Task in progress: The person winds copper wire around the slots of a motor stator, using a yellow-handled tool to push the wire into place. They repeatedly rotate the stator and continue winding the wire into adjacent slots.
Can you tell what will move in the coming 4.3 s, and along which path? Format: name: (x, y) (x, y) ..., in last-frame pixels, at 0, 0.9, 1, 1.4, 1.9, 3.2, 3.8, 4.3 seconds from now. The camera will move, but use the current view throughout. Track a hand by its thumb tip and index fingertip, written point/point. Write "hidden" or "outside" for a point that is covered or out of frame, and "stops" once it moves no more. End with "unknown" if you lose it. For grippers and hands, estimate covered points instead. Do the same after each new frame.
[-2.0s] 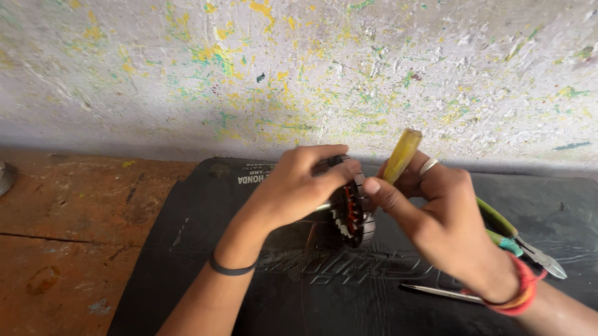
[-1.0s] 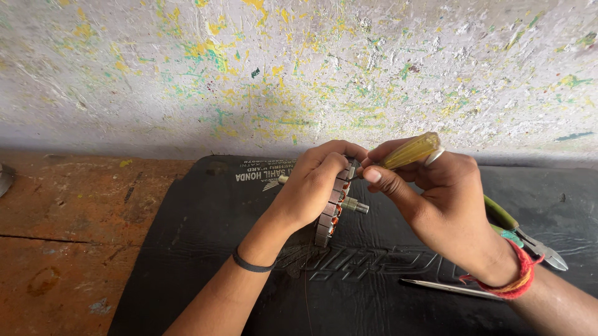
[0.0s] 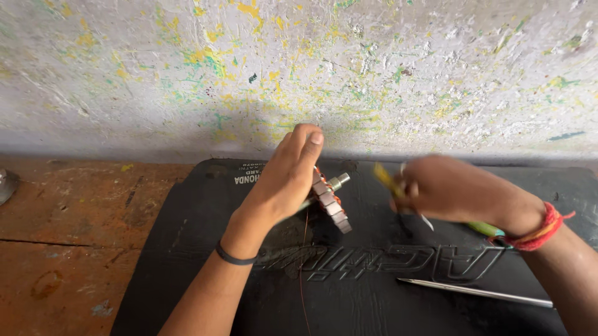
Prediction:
motor stator with shaft and copper coils: (327, 198) (352, 184) (355, 181) (357, 179) (354, 176) (356, 186) (354, 186) (350, 184)
small yellow-handled screwdriver: (400, 196) (393, 236) stops
thin copper wire: (302, 266) (302, 266) (302, 266) (324, 259) (300, 259) (338, 262) (337, 261) (331, 268)
left hand: (315, 136)/(314, 137) (339, 149)/(340, 144) (341, 154)/(329, 149) (342, 175)/(340, 172) (326, 210)/(336, 209) (344, 166)/(336, 167) (336, 174)/(334, 171) (331, 172)/(331, 175)
right hand: (391, 195)/(397, 190) (351, 183)/(349, 171) (355, 179)/(351, 169) (359, 177)/(358, 167) (362, 176)/(358, 158) (361, 177)/(361, 157) (368, 166)/(356, 164) (353, 186)/(352, 169)

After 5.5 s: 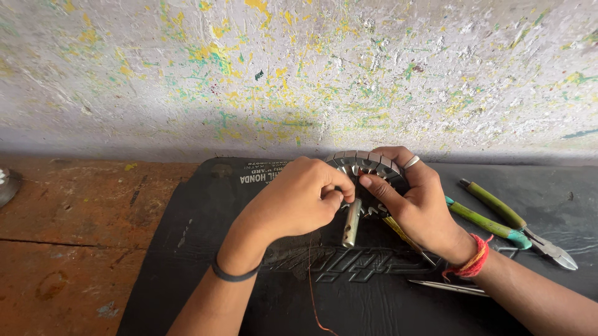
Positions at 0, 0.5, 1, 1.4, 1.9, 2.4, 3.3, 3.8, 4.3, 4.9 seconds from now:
thin copper wire: (311, 280) (319, 276) (337, 272) (357, 262) (377, 278) (376, 274) (367, 260) (366, 257) (343, 248) (336, 282)
left hand: (338, 196)/(349, 198) (349, 212)/(354, 209) (357, 178)/(367, 188) (362, 160)/(361, 164) (364, 158)/(361, 170) (365, 159)/(359, 172) (350, 164)/(347, 159) (350, 168)/(345, 169) (347, 190)/(349, 184) (334, 202)/(339, 211)
right hand: (365, 181)/(367, 161) (371, 186)/(361, 175) (368, 192)/(367, 180) (370, 186)/(389, 153) (366, 188)/(388, 158) (369, 186)/(378, 160) (374, 188)/(374, 151) (379, 179)/(369, 160) (383, 167)/(371, 167) (379, 178)/(372, 168)

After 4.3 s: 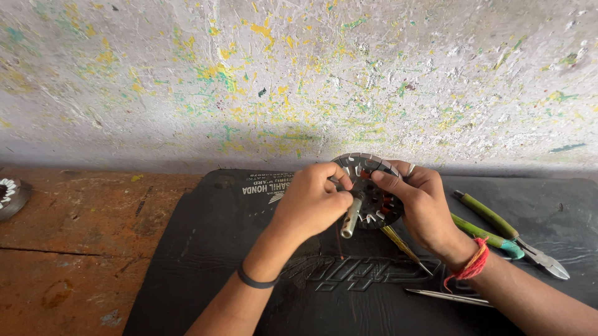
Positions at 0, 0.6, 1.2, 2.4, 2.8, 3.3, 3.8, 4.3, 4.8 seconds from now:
motor stator with shaft and copper coils: (365, 192) (360, 195) (348, 190) (345, 188) (348, 189) (350, 191) (345, 188) (339, 201) (341, 220)
small yellow-handled screwdriver: (402, 245) (402, 245) (402, 245) (373, 130) (385, 129) (378, 133) (428, 145) (386, 165) (388, 160)
thin copper wire: (339, 247) (332, 277) (330, 256) stops
left hand: (343, 195)/(346, 190) (332, 206)/(336, 214) (348, 174)/(347, 160) (346, 174)/(345, 149) (350, 176)/(350, 152) (349, 174)/(350, 156) (343, 174)/(341, 155) (324, 182)/(338, 162) (325, 208)/(341, 187)
right hand: (377, 175)/(366, 174) (373, 184)/(367, 175) (399, 183)/(397, 180) (369, 138)/(390, 113) (373, 139)/(394, 118) (368, 148)/(381, 133) (396, 151)/(401, 142) (375, 173)/(376, 169) (370, 171)/(369, 164)

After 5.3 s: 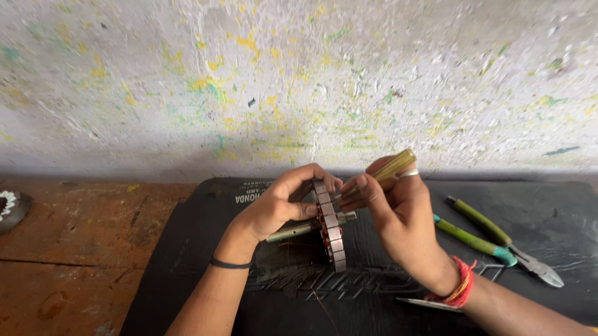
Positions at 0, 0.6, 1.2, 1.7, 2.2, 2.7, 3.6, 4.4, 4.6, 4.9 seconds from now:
motor stator with shaft and copper coils: (330, 225) (332, 209) (331, 211) (344, 213) (359, 222) (344, 214) (340, 215) (348, 221) (344, 212) (336, 207)
small yellow-handled screwdriver: (378, 175) (394, 223) stops
thin copper wire: (318, 299) (318, 299) (335, 278) (383, 258) (385, 266) (363, 278) (348, 291) (336, 255) (326, 297) (308, 254)
left hand: (324, 213)/(334, 190) (320, 178)/(319, 180) (339, 195)/(328, 179) (347, 205)/(337, 186) (360, 224)/(359, 201) (342, 208)/(353, 178) (333, 205)/(340, 187) (331, 209)/(349, 180) (328, 197)/(345, 180) (326, 180)/(333, 178)
right hand: (364, 179)/(363, 172) (386, 204)/(394, 194) (362, 226)/(346, 219) (371, 171)/(367, 163) (365, 174)/(362, 172) (361, 181)/(362, 176) (346, 215)/(344, 205) (339, 331)/(324, 312) (348, 332)/(334, 316) (356, 321)/(344, 305)

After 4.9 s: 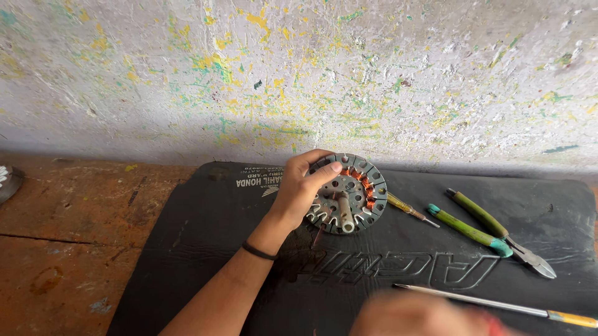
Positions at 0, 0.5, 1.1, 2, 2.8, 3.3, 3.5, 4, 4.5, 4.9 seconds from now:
motor stator with shaft and copper coils: (345, 194) (344, 195) (342, 198) (353, 199) (364, 203) (355, 202) (353, 202) (347, 197) (348, 196) (343, 194)
small yellow-handled screwdriver: (408, 209) (408, 209) (408, 209) (408, 209) (408, 209) (408, 209) (408, 209) (408, 209) (408, 209) (413, 183)
thin copper wire: (315, 241) (330, 261) (332, 262) (380, 247) (385, 245) (377, 255) (376, 255) (380, 267) (333, 247) (348, 274)
left hand: (336, 167)/(343, 165) (341, 170)/(339, 169) (337, 169)/(347, 168) (358, 187)/(353, 166) (355, 204)/(369, 182) (352, 191)/(364, 164) (352, 191)/(361, 170) (338, 177)/(339, 176) (335, 176)/(350, 157) (340, 171)/(343, 159)
right hand: (366, 308)/(354, 292) (375, 183)/(372, 169) (376, 211)/(341, 190) (386, 159)/(389, 153) (381, 160)/(382, 159) (366, 184)/(369, 177) (368, 187)/(367, 179) (359, 208)/(356, 199) (355, 301)/(362, 292) (399, 247)/(370, 234)

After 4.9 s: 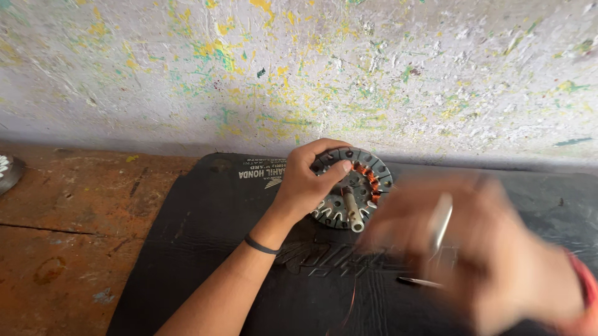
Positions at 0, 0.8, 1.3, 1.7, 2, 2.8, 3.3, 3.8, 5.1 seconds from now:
motor stator with shaft and copper coils: (351, 189) (361, 192) (365, 196) (359, 195) (364, 195) (334, 223) (340, 223) (345, 220) (351, 200)
small yellow-handled screwdriver: (423, 179) (436, 129) (410, 144) (421, 155) (427, 143) (402, 171) (396, 182) (397, 173) hidden
thin copper wire: (355, 285) (355, 285) (355, 285) (355, 285) (355, 285) (355, 285) (355, 285) (355, 285) (332, 267)
left hand: (349, 165)/(352, 153) (359, 174)/(367, 157) (365, 181)/(372, 160) (364, 183)/(370, 163) (364, 179)/(370, 160) (323, 218)/(338, 189) (329, 221)/(342, 191) (342, 215)/(350, 186) (360, 186)/(356, 167)
right hand: (412, 245)/(381, 231) (423, 139)/(460, 99) (396, 161)/(427, 112) (405, 162)/(446, 127) (418, 141)/(447, 116) (397, 186)/(423, 149) (380, 200)/(413, 162) (395, 169)/(412, 155) (372, 219)/(365, 206)

